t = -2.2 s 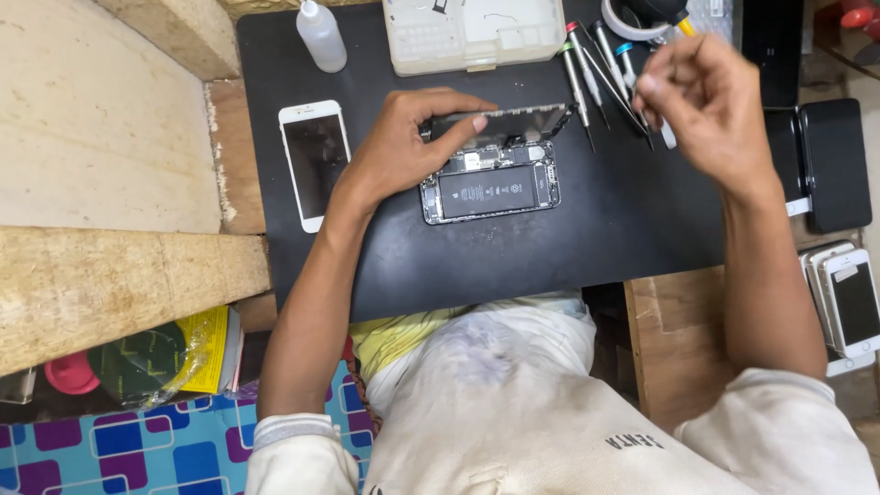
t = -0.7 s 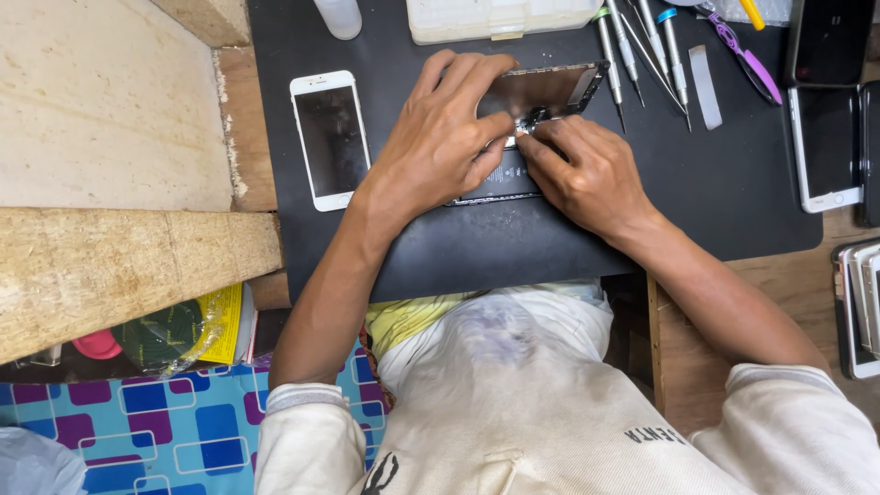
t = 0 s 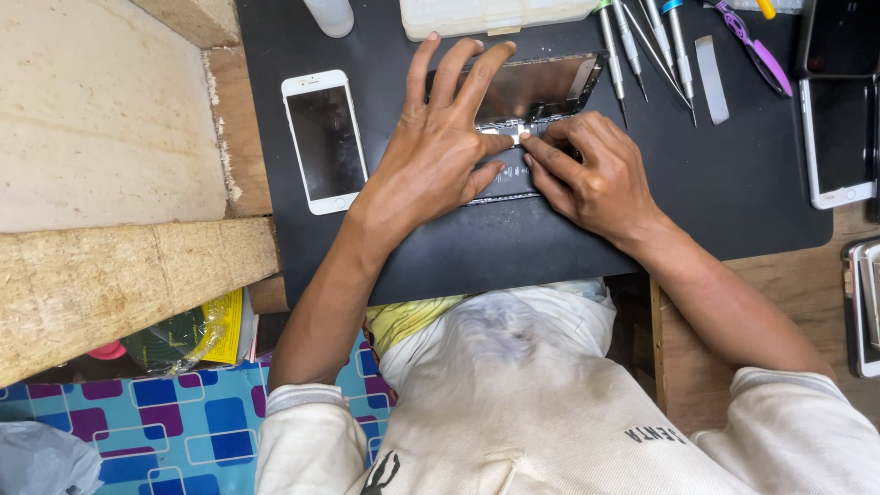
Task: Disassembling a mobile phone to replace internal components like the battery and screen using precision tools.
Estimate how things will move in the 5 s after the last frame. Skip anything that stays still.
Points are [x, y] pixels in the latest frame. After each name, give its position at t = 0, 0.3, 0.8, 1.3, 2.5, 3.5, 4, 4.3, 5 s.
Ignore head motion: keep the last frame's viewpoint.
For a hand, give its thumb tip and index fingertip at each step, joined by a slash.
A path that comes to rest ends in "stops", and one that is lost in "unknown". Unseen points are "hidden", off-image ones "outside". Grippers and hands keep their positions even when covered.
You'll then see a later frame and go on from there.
blue-capped precision screwdriver: [682, 59] [682, 59] [682, 59] [692, 40] outside outside outside outside outside
left hand: [509, 159]/[505, 131] [509, 159]/[511, 128] [511, 169]/[510, 137] [525, 172]/[508, 139] [529, 181]/[502, 137] [527, 179]/[497, 140] [526, 179]/[500, 140] [527, 179]/[498, 140] [527, 175]/[494, 147]
right hand: [528, 152]/[525, 137] [532, 150]/[527, 136] [564, 127]/[562, 116] [700, 49]/[692, 50] [595, 6]/outside outside outside outside outside

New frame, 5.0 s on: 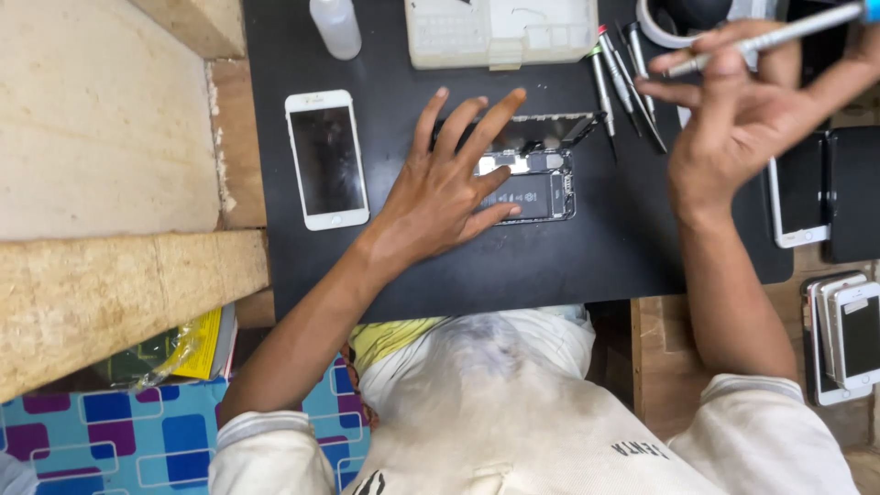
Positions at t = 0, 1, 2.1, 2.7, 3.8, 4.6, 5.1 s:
blue-capped precision screwdriver: [763, 41] [571, 140] [554, 142] stops
right hand: [730, 37]/[856, 20] [552, 143]/[602, 113] [544, 148]/[584, 112] [543, 142]/[574, 122] [538, 139]/[566, 118] [551, 144]/[569, 117] [530, 147]/[569, 122]

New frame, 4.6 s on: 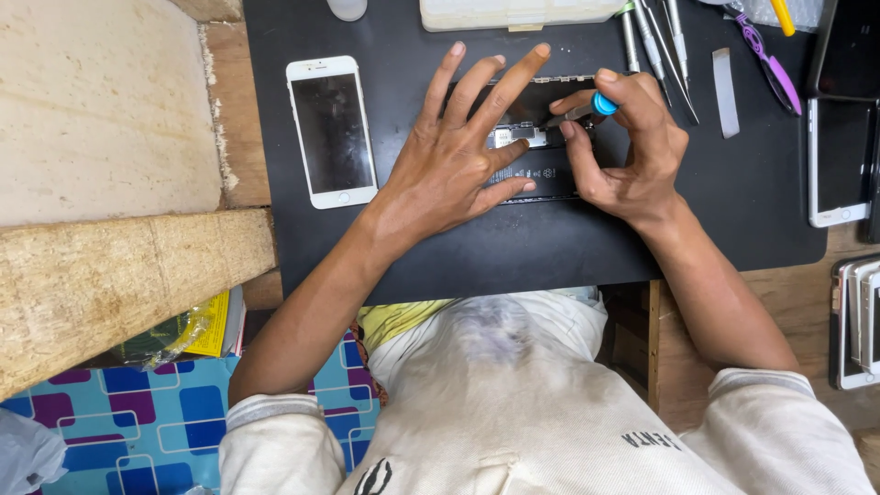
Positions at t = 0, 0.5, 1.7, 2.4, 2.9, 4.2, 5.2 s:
blue-capped precision screwdriver: [575, 115] [578, 117] [673, 32] [673, 6] [667, 10] [683, 13] [641, 120]
left hand: [534, 182]/[518, 147] [534, 183]/[519, 145] [538, 180]/[524, 142] [538, 182]/[521, 126] [542, 183]/[522, 135] stops
right hand: [576, 112]/[600, 81] [552, 116]/[600, 87] [692, 23]/[803, 8] [666, 0]/outside [660, 2]/outside [669, 6]/outside [628, 122]/[715, 84]

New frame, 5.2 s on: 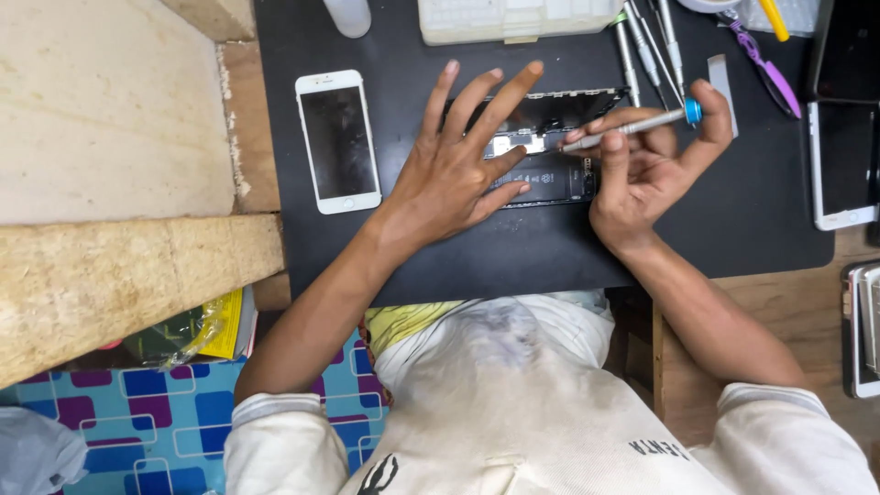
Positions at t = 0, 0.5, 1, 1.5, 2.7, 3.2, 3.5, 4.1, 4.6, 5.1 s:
black phone display panel: [536, 111] [536, 111] [536, 110] [536, 110] [536, 110] [537, 111] [544, 110] [562, 116] [544, 172] [529, 180]
blue-capped precision screwdriver: [626, 129] [606, 127] [602, 129] [620, 132] [599, 137] [591, 135] [582, 134] [624, 158] [711, 74] [697, 56]
small silver connector bracket: [531, 143] [530, 144] [530, 143] [531, 145] [530, 144] [531, 141] [536, 142] [553, 152] hidden hidden
left hand: [531, 181]/[514, 151] [532, 183]/[515, 151] [532, 185]/[514, 153] [532, 185]/[516, 151] [529, 183]/[516, 146] [530, 184]/[515, 145] [534, 184]/[526, 148] [532, 163]/[552, 114] [496, 205]/[509, 190] [489, 213]/[498, 205]
right hand: [614, 131]/[693, 93] [595, 130]/[661, 92] [589, 132]/[651, 97] [611, 133]/[672, 105] [590, 140]/[635, 113] [563, 138]/[610, 113] [564, 138]/[596, 105] [588, 148]/[648, 112] [700, 83]/[717, 57] [695, 71]/[696, 41]

